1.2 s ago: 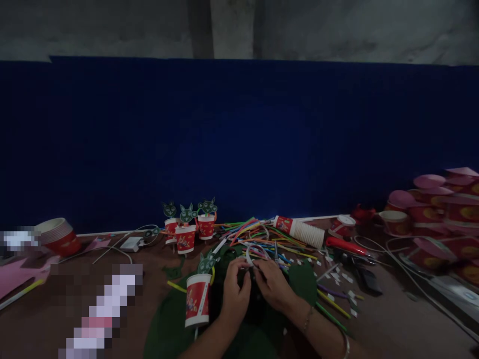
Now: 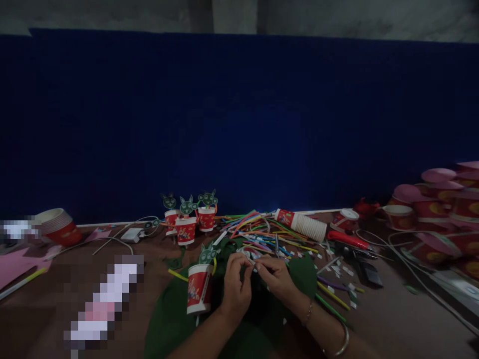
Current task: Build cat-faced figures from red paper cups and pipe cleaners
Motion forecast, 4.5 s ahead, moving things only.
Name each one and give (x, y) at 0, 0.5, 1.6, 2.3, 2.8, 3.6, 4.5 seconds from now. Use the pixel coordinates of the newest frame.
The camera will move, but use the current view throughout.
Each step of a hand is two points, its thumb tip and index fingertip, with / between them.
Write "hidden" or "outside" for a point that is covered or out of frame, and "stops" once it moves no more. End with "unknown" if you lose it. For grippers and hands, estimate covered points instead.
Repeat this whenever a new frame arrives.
large thin roll of white tape: (257, 261) (270, 236) stops
left hand: (248, 267)/(251, 269) (261, 283)/(264, 283) (271, 302)/(278, 301) (247, 263)/(250, 262) (248, 263)/(249, 263) (251, 263)/(251, 267) (251, 262)/(250, 267)
right hand: (257, 264)/(252, 272) (269, 247)/(263, 245) (230, 280)/(231, 275) (255, 258)/(255, 257) (256, 260)/(254, 259) (256, 260)/(251, 257) (257, 261)/(254, 255)

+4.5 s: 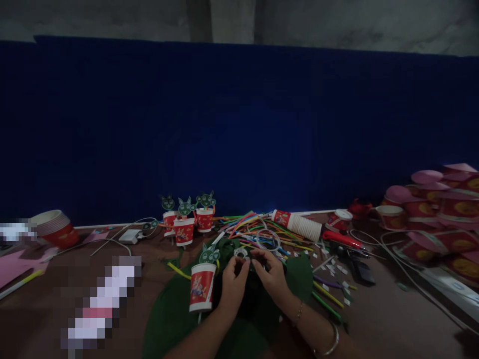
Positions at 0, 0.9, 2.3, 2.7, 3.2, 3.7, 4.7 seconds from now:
left hand: (248, 262)/(248, 266) (248, 262)/(250, 264) (245, 266)/(248, 272) (242, 262)/(242, 273) (246, 266)/(248, 262) (246, 262)/(246, 262) (247, 262)/(238, 241)
right hand: (255, 261)/(251, 254) (253, 259)/(249, 260) (252, 262)/(249, 266) (259, 252)/(255, 252) (257, 257)/(255, 257) (255, 258)/(254, 256) (256, 259)/(252, 252)

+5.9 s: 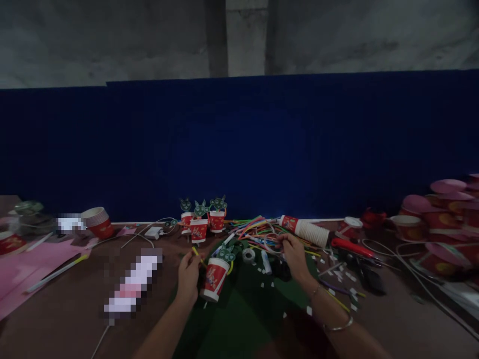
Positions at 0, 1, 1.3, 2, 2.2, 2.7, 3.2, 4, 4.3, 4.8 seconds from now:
red cup cat figure with yellow pipe cleaner: (215, 277) (236, 284) (235, 289) (242, 297) (243, 298) (242, 298) (241, 303) (258, 286) stops
left hand: (203, 255)/(201, 252) (225, 259)/(226, 251) (223, 258)/(226, 253) (231, 257)/(232, 254) (233, 258)/(235, 255) (235, 260)/(237, 256) (234, 256)/(236, 260) (235, 255)/(234, 264) stops
right hand: (282, 239)/(276, 239) (233, 258)/(226, 252) (257, 249)/(251, 243) (247, 245)/(245, 241) (237, 249)/(237, 250) (236, 253)/(238, 253) (238, 254)/(236, 252) (252, 250)/(252, 252) (251, 251)/(251, 253) (248, 252)/(247, 250)

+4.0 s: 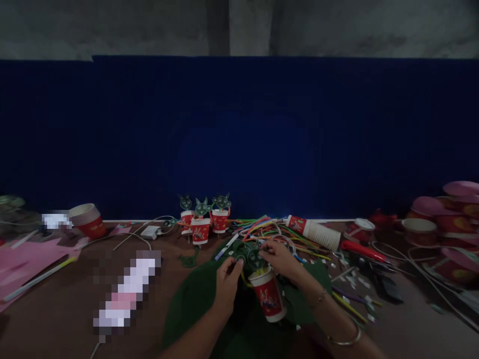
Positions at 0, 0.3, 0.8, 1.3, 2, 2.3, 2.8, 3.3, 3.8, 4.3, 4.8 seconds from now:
red cup cat figure with yellow pipe cleaner: (267, 292) (269, 293) (266, 292) (263, 290) (254, 283) (252, 273) (249, 268) (250, 269) (251, 260) (251, 248) (247, 250)
left hand: (243, 259)/(241, 268) (248, 262)/(245, 271) (246, 261)/(244, 270) (244, 260)/(242, 270) (237, 255)/(236, 258) (236, 254)/(234, 252) (240, 255)/(240, 251) (233, 252)/(232, 249) (228, 251)/(225, 238) (255, 271)/(242, 242) (219, 255)/(219, 243)
right hand: (260, 253)/(260, 254) (259, 253)/(259, 255) (256, 256)/(255, 252) (255, 257)/(261, 262) (251, 260)/(252, 263) (251, 288)/(242, 261) (250, 278)/(245, 265) (248, 278)/(243, 261) (250, 261)/(246, 250) (249, 252)/(250, 241) (246, 253)/(250, 242)

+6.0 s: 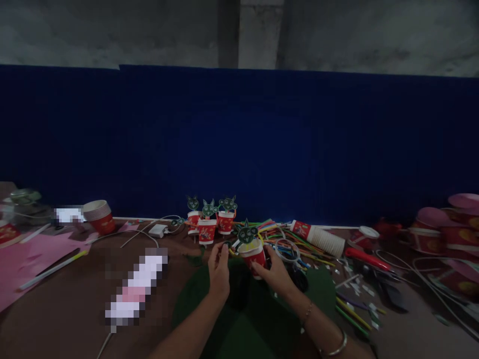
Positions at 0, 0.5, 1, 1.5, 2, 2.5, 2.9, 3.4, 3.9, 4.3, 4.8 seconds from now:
red cup cat figure with yellow pipe cleaner: (253, 257) (249, 259) (250, 259) (250, 261) (250, 260) (250, 260) (250, 260) (248, 263) (247, 268) stops
left hand: (227, 246)/(227, 245) (233, 247)/(234, 249) (231, 247)/(231, 248) (232, 246)/(232, 250) (233, 246)/(233, 252) (235, 247)/(235, 249) (235, 248)/(235, 247) (234, 247)/(233, 254) (231, 246)/(230, 256) (232, 246)/(233, 250) (230, 246)/(229, 256)
right hand: (254, 264)/(257, 247) (253, 268)/(253, 250) (253, 268)/(255, 248) (252, 271)/(253, 251) (253, 270)/(254, 249) (254, 269)/(255, 250) (254, 269)/(256, 250) (251, 273)/(251, 254) (249, 276)/(249, 257) (249, 275)/(250, 256) (247, 278)/(248, 260)

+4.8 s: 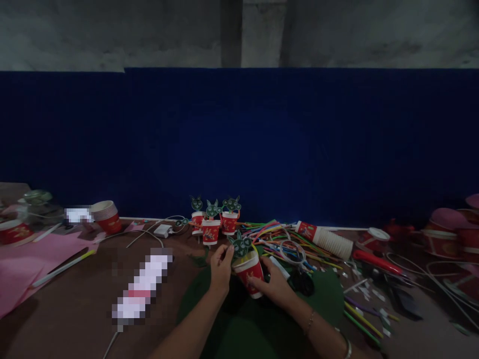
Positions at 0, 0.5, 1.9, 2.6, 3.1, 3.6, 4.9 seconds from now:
red cup cat figure with yellow pipe cleaner: (249, 271) (254, 261) (211, 210) stops
stack of nested red paper cups: (325, 238) (325, 238) (325, 238) (327, 239) (317, 232) (314, 233) (313, 229)
left hand: (234, 247)/(233, 256) (224, 248)/(231, 245) (229, 259)/(235, 255) (233, 255)/(233, 240) (234, 255)/(233, 240) (234, 256)/(235, 242) (236, 256)/(237, 245)
right hand: (250, 279)/(252, 261) (255, 263)/(256, 250) (211, 213)/(219, 204) (303, 232)/(305, 225) (297, 229)/(301, 218) (301, 235)/(301, 224) (295, 233)/(294, 216)

